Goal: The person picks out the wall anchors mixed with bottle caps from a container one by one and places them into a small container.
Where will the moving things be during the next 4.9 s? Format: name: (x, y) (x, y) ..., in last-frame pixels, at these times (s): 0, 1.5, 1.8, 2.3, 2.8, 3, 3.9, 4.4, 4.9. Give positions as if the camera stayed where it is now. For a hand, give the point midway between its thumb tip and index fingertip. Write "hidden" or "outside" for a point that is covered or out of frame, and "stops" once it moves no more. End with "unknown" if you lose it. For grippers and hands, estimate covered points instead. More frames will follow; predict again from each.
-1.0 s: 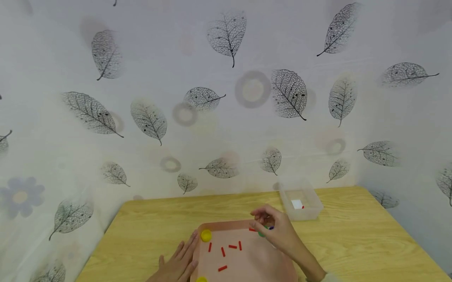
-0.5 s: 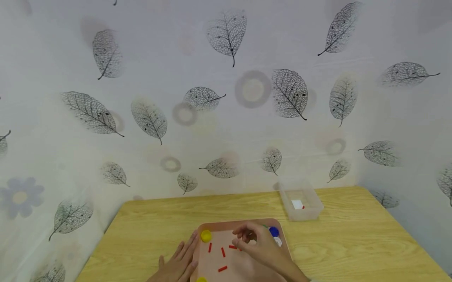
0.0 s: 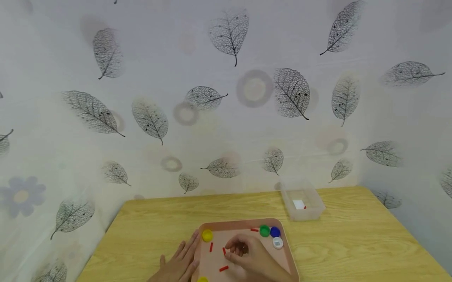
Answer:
red wall anchor: (224, 269) (222, 269) (223, 269) (226, 260) (232, 247) (235, 240) (255, 213) (269, 202) (281, 198)
right hand: (226, 253) (224, 273) (224, 272) (229, 264) (236, 249) (240, 243) (259, 218) (274, 207) (286, 202)

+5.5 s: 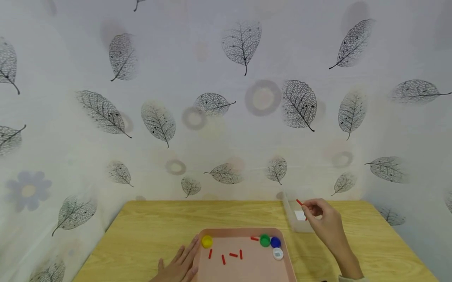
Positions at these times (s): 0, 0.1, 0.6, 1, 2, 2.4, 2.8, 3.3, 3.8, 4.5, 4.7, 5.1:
right hand: (304, 208) (305, 207) (309, 211) (310, 211) (308, 213) (308, 212) (308, 210) (303, 207) (290, 210) (267, 223) (263, 226) (258, 236)

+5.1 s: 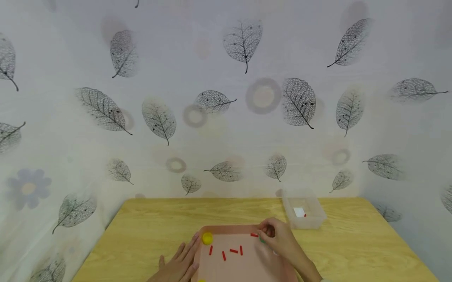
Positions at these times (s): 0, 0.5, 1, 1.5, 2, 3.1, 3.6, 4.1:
red wall anchor: (254, 235) (254, 236) (253, 239) (251, 238) (253, 234) (270, 212) (283, 202) (297, 200)
right hand: (258, 232) (253, 239) (256, 240) (255, 241) (256, 238) (273, 219) (288, 208) (301, 205)

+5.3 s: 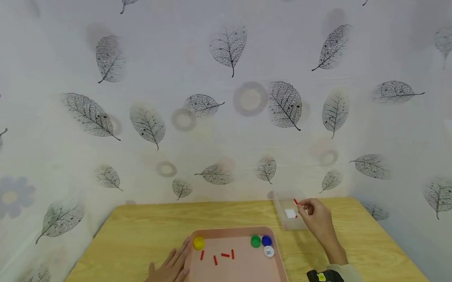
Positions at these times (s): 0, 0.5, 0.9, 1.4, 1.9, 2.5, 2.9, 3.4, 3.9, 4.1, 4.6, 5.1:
red wall anchor: (296, 202) (295, 203) (291, 214) stops
right hand: (299, 207) (299, 208) (298, 209) (298, 208) (296, 204) (283, 205) (263, 214) (243, 228) (233, 243) (233, 245) (234, 250) (234, 254)

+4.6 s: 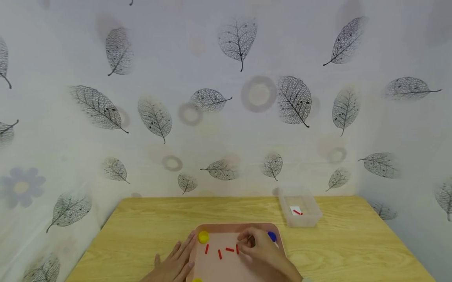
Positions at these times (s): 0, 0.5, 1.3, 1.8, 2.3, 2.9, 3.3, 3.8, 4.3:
red wall anchor: (237, 249) (237, 249) (238, 248) (241, 239) (250, 232) (260, 222) (268, 212) (282, 201) (291, 198)
right hand: (239, 245) (238, 249) (239, 250) (244, 242) (252, 236) (261, 225) (269, 215) (284, 204) (294, 202)

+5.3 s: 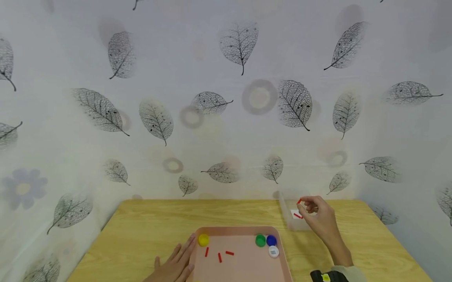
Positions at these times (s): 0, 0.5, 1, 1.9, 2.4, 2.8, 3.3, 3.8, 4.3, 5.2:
red wall anchor: (299, 201) (300, 203) (299, 204) hidden hidden hidden hidden (303, 210) stops
right hand: (300, 204) (301, 205) (301, 206) (300, 206) (301, 203) (300, 202) (284, 209) (264, 221) (248, 231) (233, 249)

